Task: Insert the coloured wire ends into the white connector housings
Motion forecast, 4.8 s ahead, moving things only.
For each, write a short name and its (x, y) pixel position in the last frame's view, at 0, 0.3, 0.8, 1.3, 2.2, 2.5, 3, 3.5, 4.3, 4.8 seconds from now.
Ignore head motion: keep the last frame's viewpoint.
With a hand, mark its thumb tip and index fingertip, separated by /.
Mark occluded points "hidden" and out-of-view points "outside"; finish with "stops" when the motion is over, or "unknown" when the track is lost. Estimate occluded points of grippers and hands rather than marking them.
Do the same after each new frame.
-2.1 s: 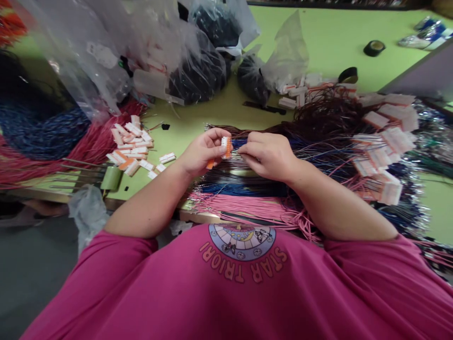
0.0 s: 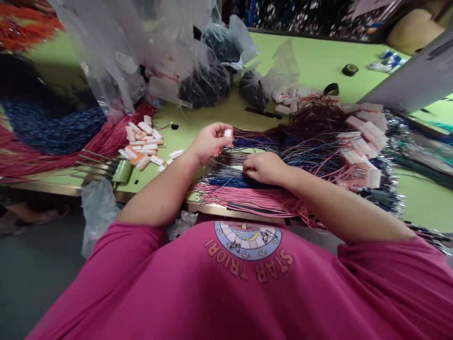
white and orange connector housing: (229, 137) (228, 137) (238, 147) (238, 147) (240, 151) (233, 142) (234, 144) (235, 146) (237, 148) (237, 149)
thin grey wire: hidden (245, 166) (240, 162) (246, 152) (244, 153) (246, 146) hidden hidden hidden hidden
thin blue wire: hidden hidden hidden hidden hidden hidden (251, 174) (252, 187) (247, 154) (246, 152)
left hand: (233, 141)/(231, 130) (233, 141)/(231, 131) (245, 152)/(240, 139) (247, 153)/(240, 141) (248, 159)/(241, 147) (240, 148)/(236, 138) (238, 147)/(237, 138) (242, 153)/(237, 139) (244, 155)/(239, 141) (244, 158)/(239, 144)
right hand: (246, 171)/(244, 174) (252, 170)/(250, 170) (241, 165)/(234, 170) (249, 154)/(247, 160) (244, 153)/(242, 160) (256, 160)/(255, 164) (254, 178)/(252, 179) (259, 195)/(254, 200) (250, 156)/(251, 161) (248, 155)/(248, 161)

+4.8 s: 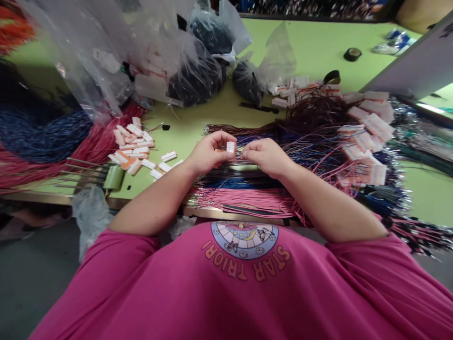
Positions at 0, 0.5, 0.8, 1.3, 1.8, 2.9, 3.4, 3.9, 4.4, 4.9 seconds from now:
left hand: (239, 158)/(232, 143) (239, 157)/(233, 144) (239, 160)/(234, 145) (239, 162)/(235, 148) (231, 149)/(231, 136) (236, 155)/(235, 138) (242, 162)/(236, 145) (237, 155)/(234, 143) (239, 157)/(234, 143) (242, 164)/(236, 149)
right hand: (242, 155)/(242, 161) (240, 155)/(240, 165) (241, 155)/(242, 163) (237, 158)/(241, 164) (247, 177)/(249, 174) (244, 160)/(240, 166) (239, 163)/(243, 171) (246, 165)/(242, 170) (245, 165)/(243, 168) (242, 168)/(239, 169)

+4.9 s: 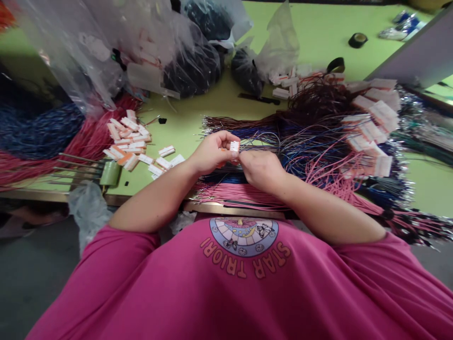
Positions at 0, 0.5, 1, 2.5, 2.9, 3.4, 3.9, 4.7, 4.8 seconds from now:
white and orange connector housing: (234, 147) (288, 118) (387, 136) (382, 124) hidden hidden hidden hidden hidden
white and orange connector housing: hidden hidden (224, 163) (223, 138) (228, 141) (228, 141) (230, 142) (214, 124) (215, 125)
thin brown wire: hidden hidden hidden (266, 98) (237, 136) (237, 136) (236, 136) hidden hidden
left hand: (243, 158)/(237, 142) (236, 166)/(242, 148) (235, 150)/(238, 145) (231, 144)/(225, 130) (234, 145)/(230, 131) (235, 143)/(230, 133) (240, 145)/(231, 137) (219, 126)/(212, 117) (219, 127)/(212, 117)
right hand: (242, 161)/(239, 163) (297, 134)/(296, 140) (382, 156)/(384, 151) (263, 100)/(261, 104) (240, 138)/(234, 143) (240, 136)/(237, 143) (237, 136)/(233, 142) (253, 132)/(250, 135) (251, 133)/(249, 136)

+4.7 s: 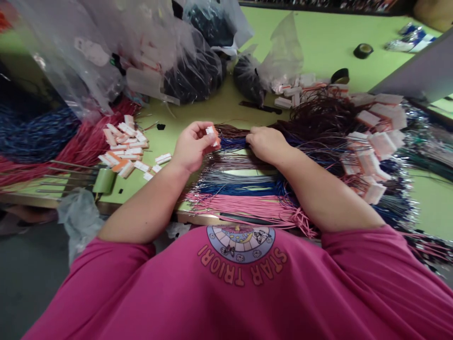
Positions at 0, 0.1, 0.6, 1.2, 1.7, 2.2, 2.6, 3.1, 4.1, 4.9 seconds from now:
white and orange connector housing: (212, 134) (213, 135) (213, 136) (225, 151) (227, 152) (227, 152) (225, 152) (228, 155) (215, 137) (224, 150)
thin dark blue wire: hidden (245, 140) (246, 143) (232, 164) (237, 147) (235, 148) (233, 149) (234, 150) hidden hidden
thin grey-brown wire: hidden hidden hidden hidden hidden hidden hidden hidden (238, 157) (236, 148)
left hand: (217, 136)/(210, 126) (217, 137)/(211, 127) (217, 138)/(213, 128) (232, 155)/(226, 142) (233, 155)/(227, 143) (234, 154)/(229, 144) (234, 155)/(230, 146) (236, 157)/(232, 148) (219, 139)/(216, 130) (229, 153)/(228, 141)
right hand: (252, 142)/(249, 144) (251, 143)/(248, 145) (251, 143)/(244, 143) (235, 164)/(229, 170) (240, 146)/(237, 150) (239, 148)/(237, 153) (235, 153)/(234, 157) (235, 152)/(235, 154) (242, 161)/(240, 164) (240, 150)/(233, 154)

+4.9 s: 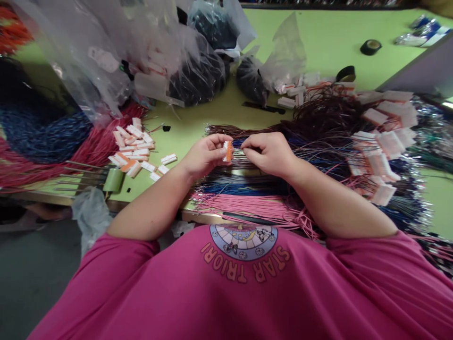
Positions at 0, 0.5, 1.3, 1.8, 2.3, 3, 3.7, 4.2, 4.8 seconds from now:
white and orange connector housing: (227, 150) (227, 151) (230, 154) (221, 142) (225, 147) (229, 151) (233, 154) (230, 155) (231, 157)
thin grey wire: hidden hidden hidden (239, 174) (229, 183) (236, 161) (238, 163) (239, 164) (242, 157)
left hand: (232, 153)/(231, 141) (234, 156)/(230, 142) (238, 162)/(232, 148) (226, 147)/(223, 134) (230, 154)/(228, 138) (234, 156)/(232, 142) (242, 161)/(234, 149) (239, 161)/(234, 149) (236, 162)/(234, 149)
right hand: (243, 150)/(236, 154) (244, 150)/(244, 153) (237, 153)/(235, 160) (244, 176)/(245, 178) (235, 192)/(226, 188) (238, 164)/(239, 165) (230, 174)/(230, 174) (241, 166)/(237, 168) (244, 157)/(239, 159)

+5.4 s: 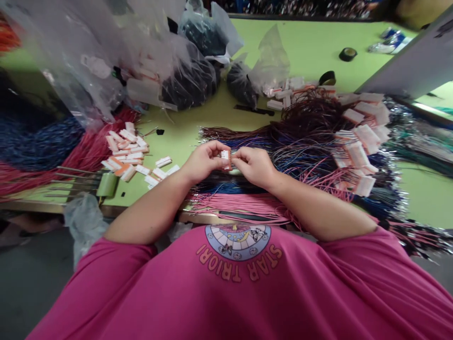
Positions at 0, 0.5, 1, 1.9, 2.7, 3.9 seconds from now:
white and orange connector housing: (226, 158) (215, 149) (219, 150) (221, 154) (222, 156) (226, 162)
thin blue wire: hidden hidden (245, 183) (260, 185) (236, 160) (233, 164)
left hand: (233, 165)/(227, 152) (223, 157)/(220, 145) (222, 155)/(222, 143) (225, 160)/(224, 148) (226, 164)/(225, 148) (235, 172)/(226, 156)
right hand: (233, 159)/(230, 163) (242, 160)/(238, 161) (250, 187)/(249, 191) (262, 187)/(262, 190) (240, 163)/(239, 165) (232, 168)/(238, 173)

